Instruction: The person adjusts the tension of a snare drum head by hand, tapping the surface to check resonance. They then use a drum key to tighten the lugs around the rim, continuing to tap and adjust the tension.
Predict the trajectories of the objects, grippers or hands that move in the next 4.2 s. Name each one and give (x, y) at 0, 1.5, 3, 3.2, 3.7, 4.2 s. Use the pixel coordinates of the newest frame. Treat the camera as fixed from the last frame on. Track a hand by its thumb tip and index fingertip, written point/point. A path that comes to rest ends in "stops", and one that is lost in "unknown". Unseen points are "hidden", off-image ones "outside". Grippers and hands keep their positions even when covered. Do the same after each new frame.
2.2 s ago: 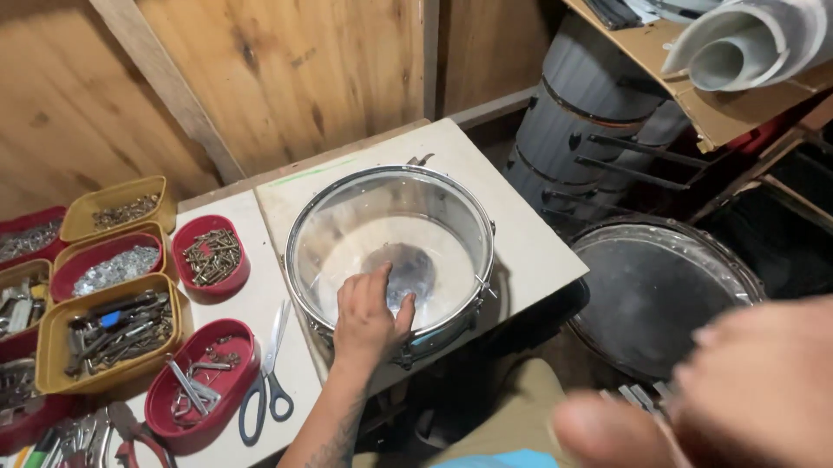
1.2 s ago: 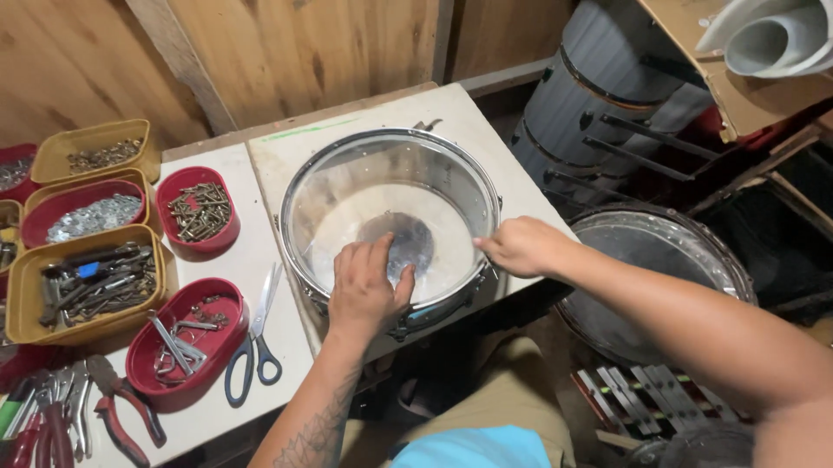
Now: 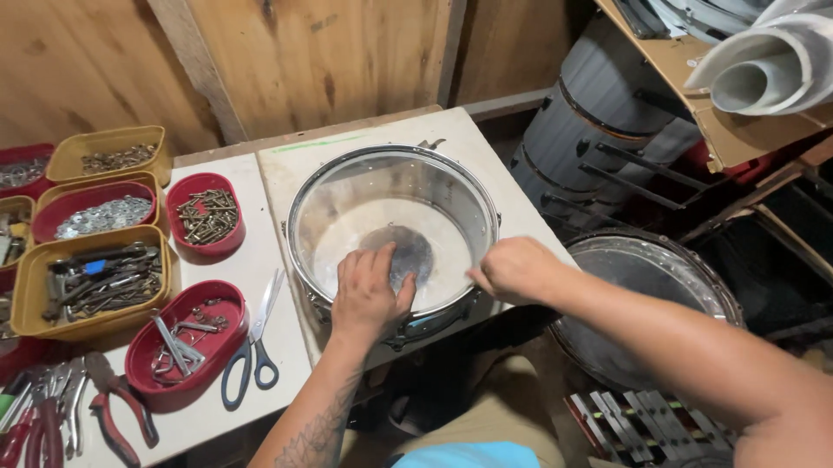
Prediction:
right hand: (474, 273)/(498, 278) (484, 294)/(484, 275) (491, 284)/(494, 274) (467, 273)/(495, 281) (493, 295)/(489, 269) (474, 272)/(496, 279)

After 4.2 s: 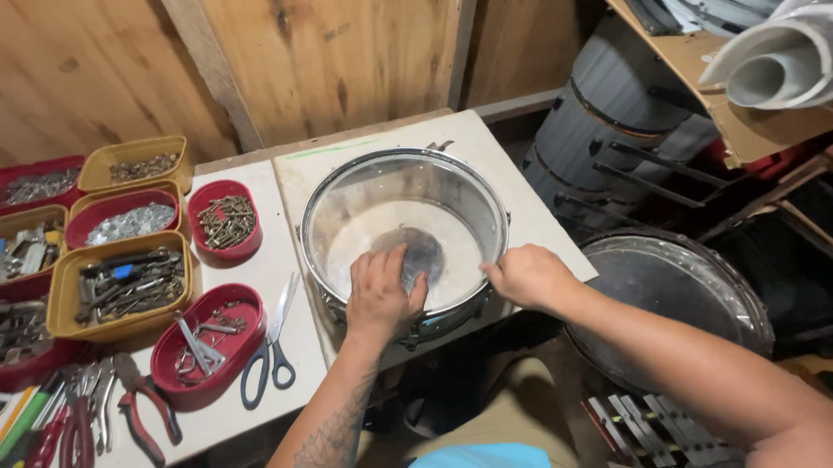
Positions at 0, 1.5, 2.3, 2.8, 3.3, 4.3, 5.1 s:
small T-shaped drum key: (493, 277) (508, 204) (511, 211) (507, 212) (506, 213) (511, 207) (512, 208)
right hand: (487, 274)/(508, 280) (513, 205)/(495, 185) (502, 200)/(515, 211) (502, 206)/(515, 207) (501, 215)/(513, 209) (506, 216)/(512, 199) (509, 223)/(510, 203)

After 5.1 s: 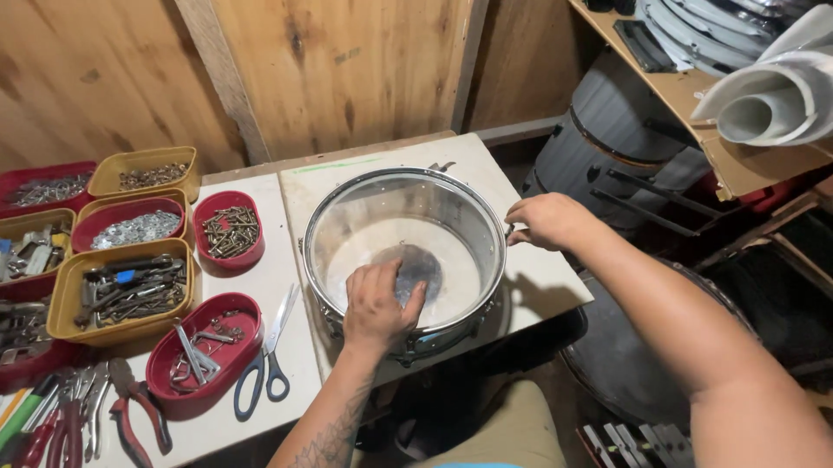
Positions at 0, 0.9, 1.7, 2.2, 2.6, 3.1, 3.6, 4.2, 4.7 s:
right hand: (508, 245)/(509, 225) (505, 236)/(516, 226) (500, 241)/(516, 228) (503, 238)/(507, 222) (500, 237)/(516, 228) (516, 226)/(514, 219) (506, 242)/(514, 228) (524, 238)/(509, 221) (508, 239)/(516, 228)

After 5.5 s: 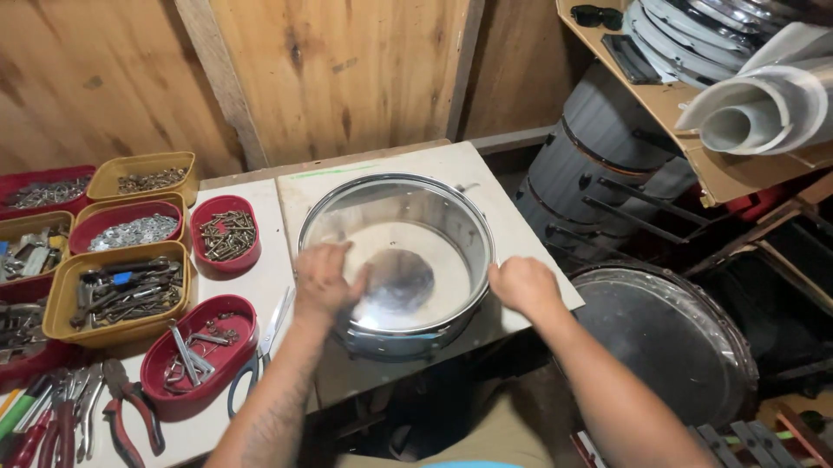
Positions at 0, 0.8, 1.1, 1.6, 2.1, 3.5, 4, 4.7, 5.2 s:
snare drum with clear head: (397, 263) (395, 253) (395, 253) (395, 253) (395, 253) (390, 248) stops
small T-shaped drum key: (497, 274) (496, 220) (491, 216) (492, 215) (496, 218) (487, 243) (492, 239) stops
left hand: (369, 269)/(349, 246) (375, 264)/(352, 242) (376, 261)/(351, 240) (376, 259)/(351, 239) (377, 256)/(353, 235) (362, 245)/(343, 229) (375, 257)/(351, 235) stops
right hand: (489, 265)/(507, 279) (498, 221)/(506, 222) (497, 210)/(492, 214) (498, 219)/(489, 202) (487, 205)/(505, 215) (481, 238)/(500, 239) (501, 248)/(490, 231) (497, 235)/(487, 227) (491, 243)/(501, 236)

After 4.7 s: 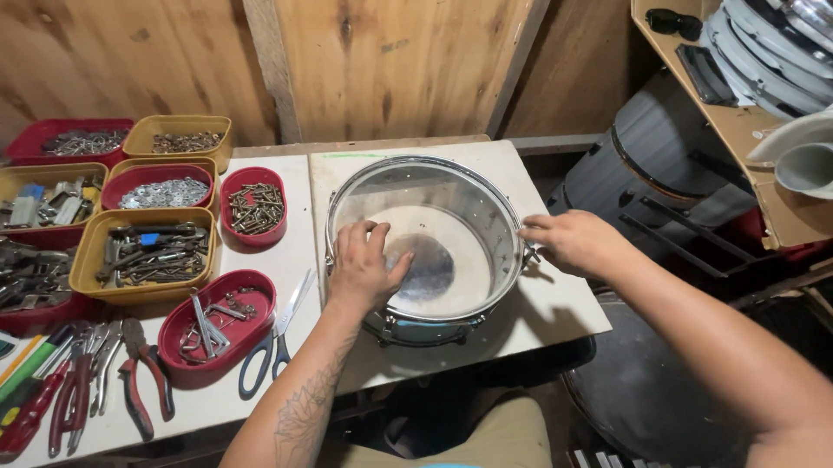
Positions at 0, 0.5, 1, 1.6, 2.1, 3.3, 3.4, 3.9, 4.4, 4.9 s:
right hand: (537, 248)/(526, 238) (527, 255)/(538, 249) (527, 243)/(537, 250) (519, 246)/(538, 249) (543, 258)/(534, 233) (520, 256)/(526, 247) (516, 248)/(520, 232) (532, 234)/(528, 221) (534, 256)/(531, 234) (519, 232)/(533, 253)

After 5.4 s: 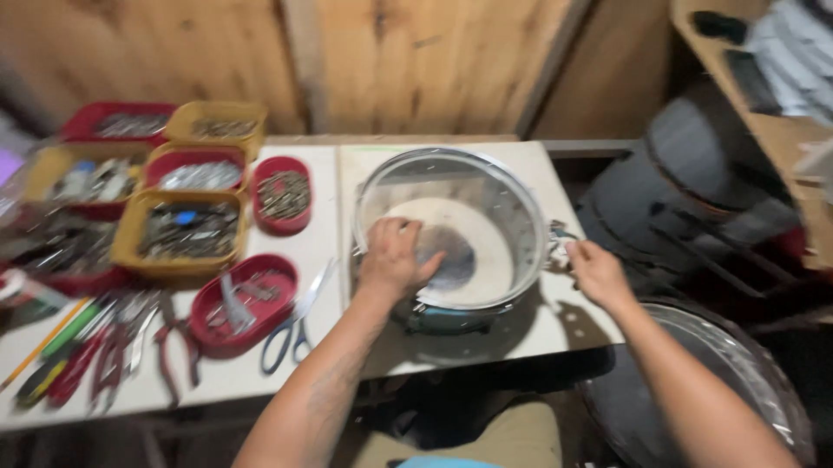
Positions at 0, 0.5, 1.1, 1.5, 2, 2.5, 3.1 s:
slim metal socket wrench: (232, 302) (232, 302) (223, 284) (302, 280) (505, 327) (583, 272) (558, 251)
left hand: (440, 255)/(419, 226) (349, 268)/(340, 260) (224, 301)/(213, 295) (311, 284)/(314, 272) (501, 345)/(502, 328) (411, 296)/(403, 275) (409, 288)/(375, 289)
right hand: (567, 243)/(566, 250) (553, 265)/(561, 244) (527, 302)/(529, 296) (473, 333)/(471, 323) (489, 328)/(483, 329) (571, 272)/(572, 262) (558, 261)/(556, 246)

